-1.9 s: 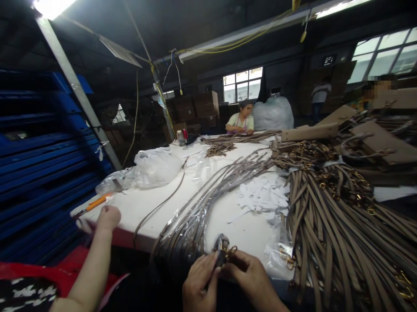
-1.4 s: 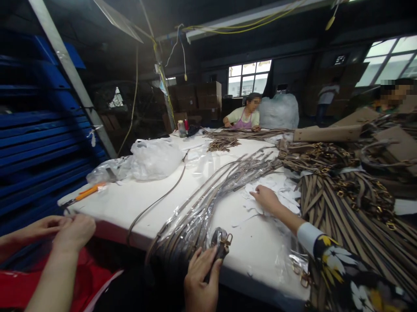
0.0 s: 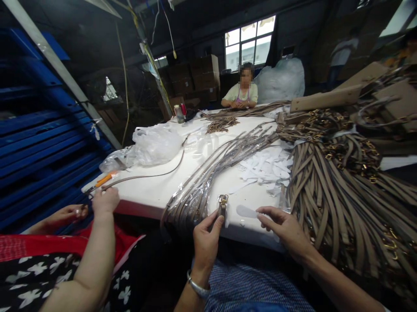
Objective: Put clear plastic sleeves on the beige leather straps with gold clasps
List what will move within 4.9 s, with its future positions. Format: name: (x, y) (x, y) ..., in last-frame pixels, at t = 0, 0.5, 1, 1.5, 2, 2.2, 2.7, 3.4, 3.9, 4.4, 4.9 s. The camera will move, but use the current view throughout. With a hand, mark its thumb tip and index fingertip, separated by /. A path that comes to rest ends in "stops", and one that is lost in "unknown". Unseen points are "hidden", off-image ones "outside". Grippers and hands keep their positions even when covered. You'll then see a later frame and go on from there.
beige strap with gold clasps in clear sleeve: (222, 206) (226, 206) (228, 205) (239, 209) (245, 204) (244, 202) (240, 207) stops
white paper strip: (248, 212) (245, 214) (244, 211) (231, 205) (238, 200) (236, 201) (252, 230) (249, 216) (245, 217) (246, 212) (244, 212)
left hand: (223, 216)/(220, 208) (227, 215)/(225, 206) (228, 214)/(226, 205) (236, 219)/(241, 210) (242, 212)/(245, 204) (241, 211)/(242, 203) (238, 217)/(237, 199) (241, 216)/(242, 209) (238, 216)/(242, 208) (240, 217)/(241, 207) (239, 217)/(239, 210)
right hand: (258, 215)/(256, 214) (255, 217)/(254, 213) (252, 218)/(251, 216) (243, 217)/(237, 209) (245, 211)/(240, 204) (245, 210)/(240, 203) (243, 221)/(243, 216) (256, 220)/(249, 214) (253, 218)/(242, 214) (247, 213)/(246, 216) (244, 211)/(244, 215)

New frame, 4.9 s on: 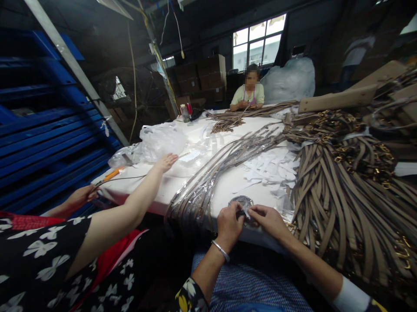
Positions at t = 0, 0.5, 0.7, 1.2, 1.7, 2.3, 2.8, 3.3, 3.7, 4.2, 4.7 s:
beige strap with gold clasps in clear sleeve: (242, 205) (241, 205) (240, 205) (239, 204) (238, 205) (236, 204) (240, 204) (244, 197) (294, 201) hidden hidden
white paper strip: (247, 211) (247, 211) (248, 208) (248, 207) (245, 207) (243, 203) (245, 206) (241, 201) hidden hidden hidden
left hand: (242, 217)/(242, 210) (242, 217)/(243, 211) (241, 217)/(243, 211) (241, 218)/(244, 213) (242, 216)/(244, 214) (243, 211)/(247, 208) (242, 211)/(241, 207) (238, 206)/(236, 205) (294, 206)/(282, 196) (307, 216)/(304, 207) (215, 193)/(214, 187)
right hand: (248, 211)/(247, 215) (247, 210)/(245, 213) (247, 208)/(247, 208) (248, 204)/(244, 202) (243, 200)/(241, 202) (240, 197)/(240, 199) (245, 199)/(243, 201) (249, 204)/(247, 201) (290, 208)/(289, 192) outside (268, 230)/(258, 224)

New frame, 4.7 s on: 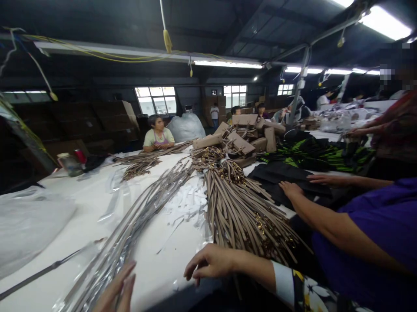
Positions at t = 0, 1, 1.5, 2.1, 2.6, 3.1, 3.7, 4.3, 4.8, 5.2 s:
beige strap with gold clasps in clear sleeve: hidden (143, 274) outside outside outside outside outside outside outside outside
left hand: (127, 274)/(127, 263) (147, 298)/(152, 283) unknown
right hand: (197, 275)/(186, 277) outside outside outside outside outside outside outside outside outside

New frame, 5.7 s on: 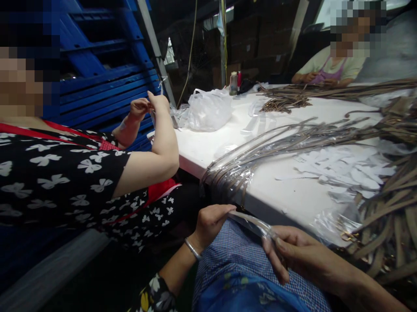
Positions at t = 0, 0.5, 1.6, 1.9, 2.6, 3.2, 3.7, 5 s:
beige strap with gold clasps in clear sleeve: (257, 227) (260, 197) (239, 210) (250, 197) (241, 236) (246, 199) (236, 234) (239, 205)
left hand: (230, 215)/(237, 210) (249, 228)/(255, 237) (233, 221)/(242, 221) (242, 235)/(251, 247) (234, 245)/(236, 224) (235, 241)/(246, 253) (206, 221)/(208, 211) (232, 226)/(247, 241)
right hand: (273, 240)/(265, 254) (269, 185)/(267, 173) (244, 205)/(232, 211) (247, 198)/(240, 183) (238, 229)/(239, 245) (245, 204)/(234, 191) (235, 231)/(240, 250) unknown

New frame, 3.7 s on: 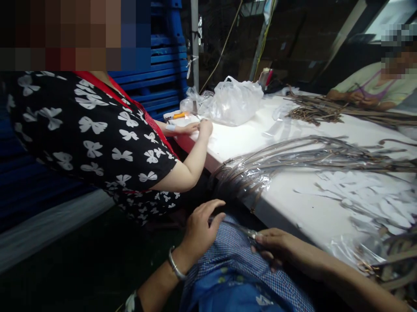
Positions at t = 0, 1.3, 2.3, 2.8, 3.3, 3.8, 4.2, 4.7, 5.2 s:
beige strap with gold clasps in clear sleeve: (253, 236) (265, 209) (269, 236) (336, 200) (311, 222) (318, 223) (322, 216) (309, 206) (313, 205)
left hand: (223, 216)/(226, 206) (257, 228)/(268, 247) (247, 220)/(257, 213) (303, 226)/(301, 239) (310, 230)/(304, 248) (317, 220)/(315, 244) (304, 224)/(315, 208) (297, 206)/(307, 196) (302, 207)/(312, 198)

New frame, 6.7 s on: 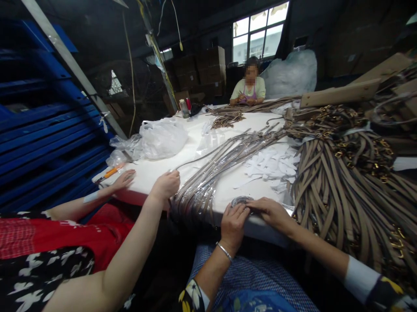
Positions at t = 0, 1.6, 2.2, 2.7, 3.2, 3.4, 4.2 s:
white paper strip: hidden hidden hidden (264, 171) (247, 185) (251, 180) (257, 200)
left hand: (244, 215)/(252, 209) (246, 213)/(253, 213) (245, 213)/(252, 213) (245, 213)/(252, 212) (243, 213)/(253, 195) (243, 214)/(252, 205) (244, 213)/(252, 207)
right hand: (257, 207)/(244, 201) (251, 181)/(246, 180) (256, 169)/(256, 169) (262, 171)/(267, 178) (258, 194)/(252, 190) (252, 190)/(251, 189) (271, 200)/(256, 195)

